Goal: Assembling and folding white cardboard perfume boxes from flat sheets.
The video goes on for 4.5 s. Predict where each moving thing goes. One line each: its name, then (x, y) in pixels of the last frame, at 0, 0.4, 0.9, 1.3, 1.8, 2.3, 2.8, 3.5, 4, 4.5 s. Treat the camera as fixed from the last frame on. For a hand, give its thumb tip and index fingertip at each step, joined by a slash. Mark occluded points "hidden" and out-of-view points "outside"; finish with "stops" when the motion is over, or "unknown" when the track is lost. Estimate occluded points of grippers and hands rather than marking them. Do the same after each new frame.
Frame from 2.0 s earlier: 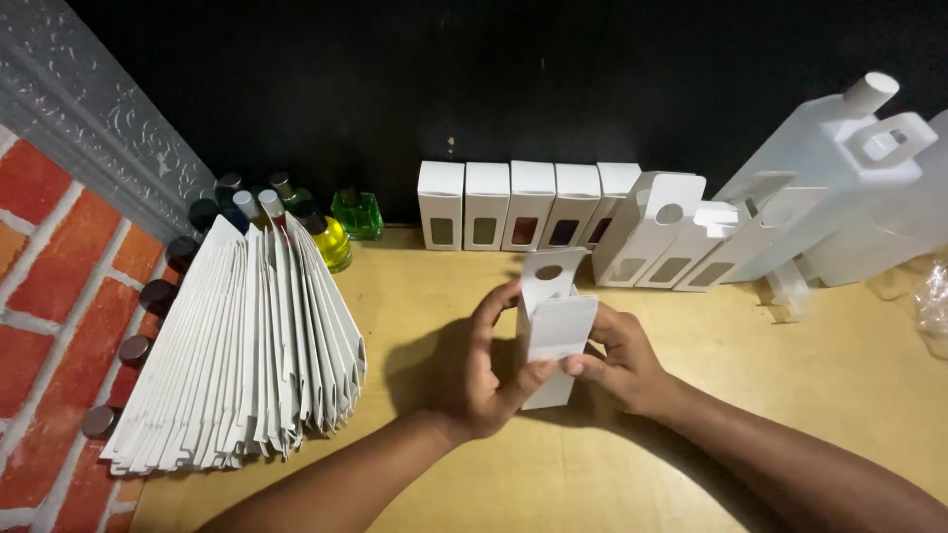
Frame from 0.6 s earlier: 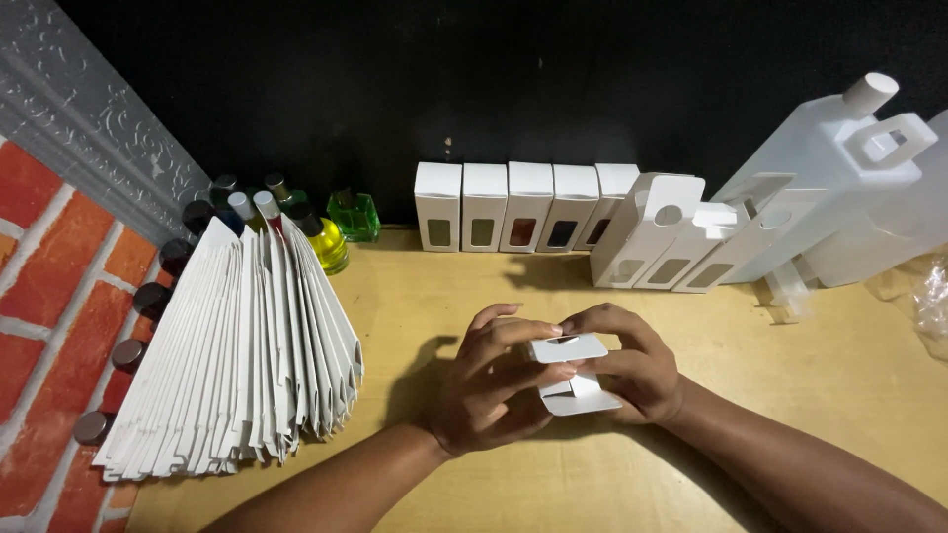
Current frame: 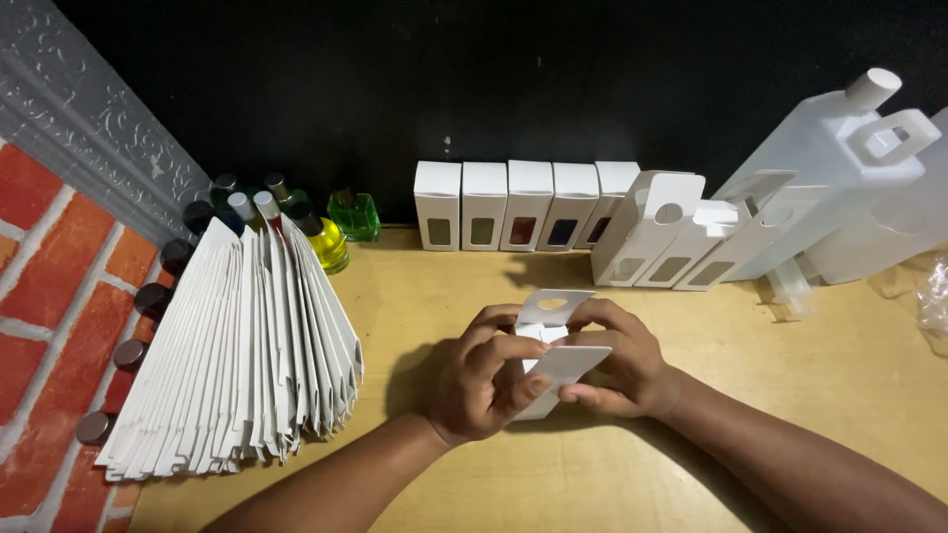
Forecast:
white cardboard perfume box: (551, 363) (558, 394) (547, 365) (531, 340) (518, 338) (539, 327) (544, 344) (536, 373) (537, 375) (538, 399)
left hand: (539, 380)/(540, 351) (561, 431)/(561, 390) (546, 402)/(526, 338) (542, 377)/(508, 305) (501, 340)/(473, 272) (552, 355)/(525, 294) (557, 411)/(558, 341) (565, 458)/(527, 333) (554, 405)/(523, 335) (542, 392)/(530, 361)
right hand: (567, 393)/(562, 345) (587, 413)/(572, 377) (582, 409)/(596, 368) (586, 393)/(625, 382) (551, 410)/(593, 282) (541, 377)/(536, 302) (566, 333)/(544, 274) (583, 328)/(555, 273) (553, 409)/(531, 331) (555, 409)/(532, 361)

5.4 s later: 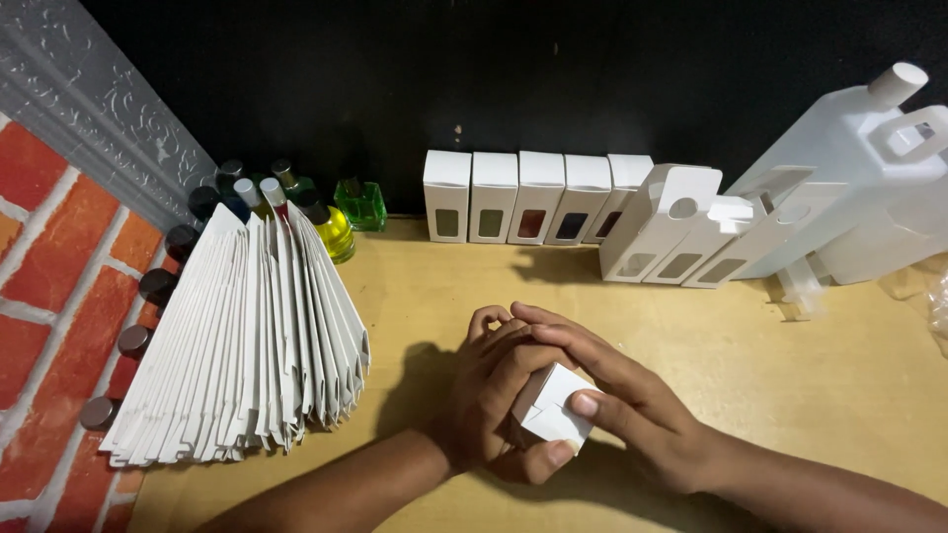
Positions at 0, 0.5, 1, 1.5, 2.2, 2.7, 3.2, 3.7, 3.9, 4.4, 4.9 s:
white cardboard perfume box: (554, 406) (543, 364) (540, 364) (537, 406) (550, 408) (548, 408) (549, 387) (553, 392) (553, 390) (552, 383) (542, 376)
white cardboard perfume box: (650, 231) (650, 231) (642, 245) (682, 266) (666, 299) (670, 293) (656, 238) (638, 240) (639, 231) (655, 237) (655, 237)
left hand: (569, 438)/(566, 362) (561, 413)/(538, 325) (561, 412)/(536, 325) (562, 471)/(539, 374) (581, 480)/(534, 359) (584, 476)/(538, 362) (576, 443)/(544, 349) (578, 449)/(551, 349) (578, 446)/(551, 349) (572, 445)/(552, 334) (528, 394)/(549, 284)
right hand: (579, 394)/(531, 330) (634, 247)/(712, 162) (635, 252)/(661, 215) (773, 190)/(789, 132) (691, 218)/(673, 183) (728, 213)/(734, 164) (698, 219)/(725, 172) (661, 232)/(676, 199) (648, 242)/(674, 190) (619, 404)/(598, 383) (569, 417)/(566, 342)

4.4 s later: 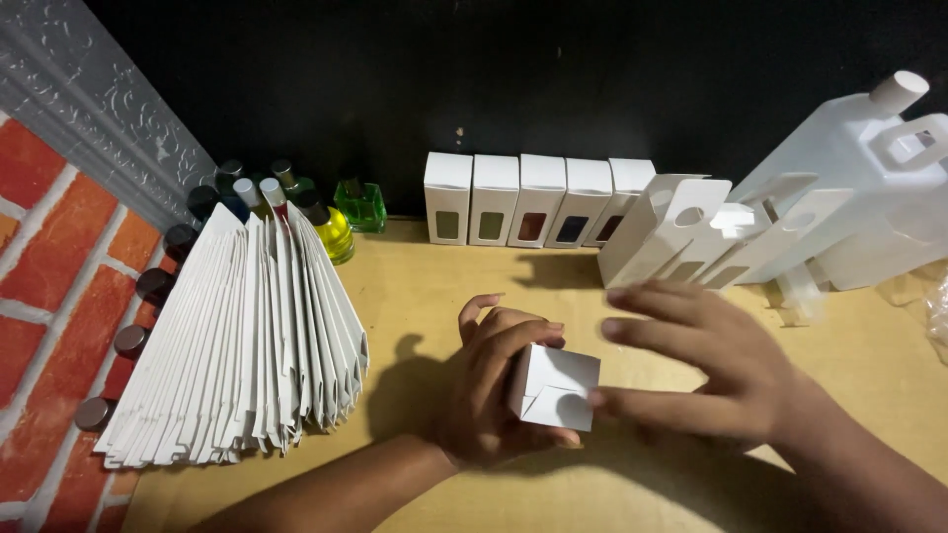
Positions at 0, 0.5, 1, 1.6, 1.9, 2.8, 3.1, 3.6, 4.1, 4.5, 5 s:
white cardboard perfume box: (554, 386) (544, 380) (594, 310) (605, 239) (571, 226) (606, 326) (613, 308) (593, 242) (646, 217) (711, 266) (716, 378)
left hand: (574, 449)/(554, 337) (531, 398)/(551, 287) (547, 281)/(560, 163) (600, 249)/(672, 118) (585, 312)/(597, 60) (601, 325)/(634, 241) (595, 278)/(622, 200) (576, 213)/(579, 116) (667, 221)/(625, 65) (705, 272)/(680, 159) (701, 395)/(691, 252)
right hand: (621, 408)/(600, 387) (570, 421)/(569, 346) (628, 309)/(609, 189) (656, 117)/(605, 118) (680, 161)/(612, 109) (631, 310)/(647, 244) (688, 316)/(665, 206) (665, 381)/(617, 184) (653, 240)/(690, 133) (755, 296)/(774, 222) (836, 357)/(824, 299)

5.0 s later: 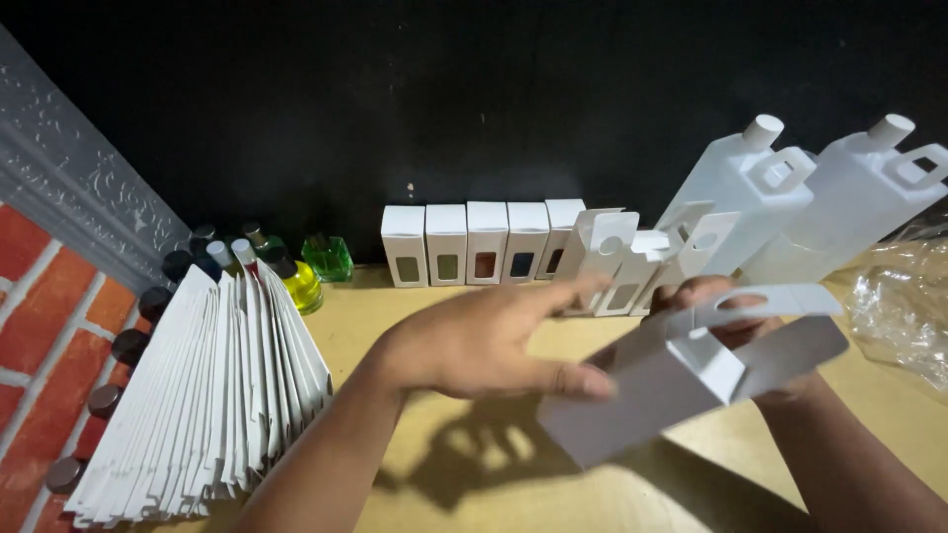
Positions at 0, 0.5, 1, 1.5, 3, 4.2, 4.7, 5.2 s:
white cardboard perfume box: (652, 388) (639, 274) (718, 323) (683, 330) (680, 304) stops
left hand: (602, 392)/(611, 277) (645, 353)/(594, 252) (601, 377)/(582, 268) (590, 346)/(558, 301) (574, 339)/(553, 282) (574, 337)/(552, 282) (571, 334)/(551, 286) (574, 335)/(548, 289)
right hand: (747, 359)/(726, 308) (649, 349)/(665, 271) (737, 363)/(766, 290) (698, 351)/(718, 298) (685, 340)/(700, 304) (652, 338)/(686, 361) stops

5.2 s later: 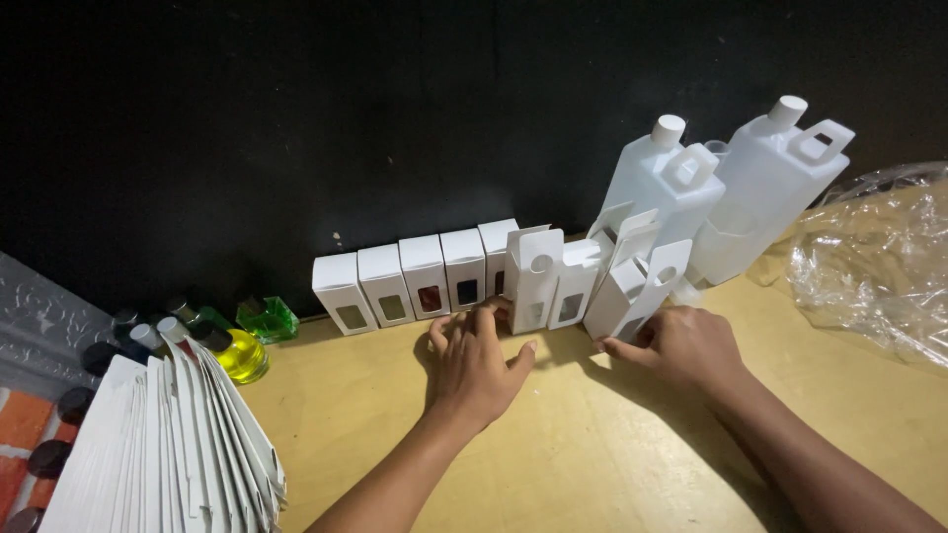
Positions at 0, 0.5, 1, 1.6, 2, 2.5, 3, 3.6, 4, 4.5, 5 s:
left hand: (527, 352)/(496, 310) (528, 348)/(497, 309) (531, 349)/(497, 310) (527, 351)/(499, 308) (526, 352)/(496, 308) (530, 343)/(501, 311) (431, 275)/(396, 229) (504, 360)/(476, 313) (500, 371)/(477, 312) (512, 386)/(476, 342) (513, 389)/(473, 355)
right hand: (607, 340)/(644, 360) (607, 351)/(643, 364) (607, 341)/(644, 363) (607, 341)/(647, 365) (617, 348)/(664, 362) (587, 460)/(634, 440) (525, 471)/(549, 461) (538, 455)/(576, 447) (539, 459)/(573, 449) (547, 460)/(580, 449) (544, 462)/(581, 453)

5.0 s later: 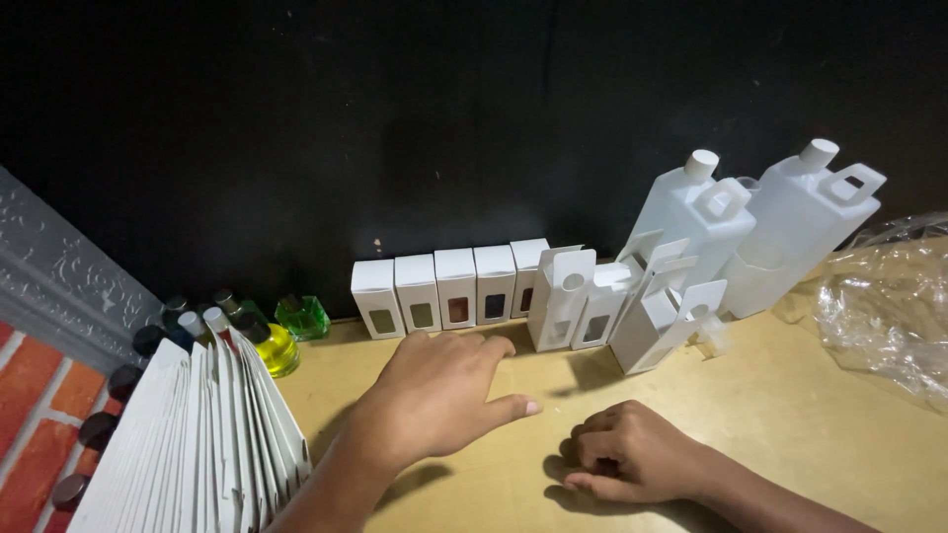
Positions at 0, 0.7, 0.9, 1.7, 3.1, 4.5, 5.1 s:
flat white cardboard box sheet: hidden hidden hidden (282, 402) (316, 401) (329, 427) (371, 362)
left hand: (539, 402)/(499, 366) (537, 404)/(493, 377) (539, 402)/(489, 379) (579, 467)/(557, 427) (571, 490)/(548, 457) (571, 474)/(544, 469) (482, 359)/(455, 288)
right hand: (563, 479)/(600, 473) (564, 482)/(602, 473) (563, 480)/(597, 473) (301, 408)/(338, 433) (332, 430)/(358, 445) (357, 417)/(382, 436) (491, 335)/(481, 342)

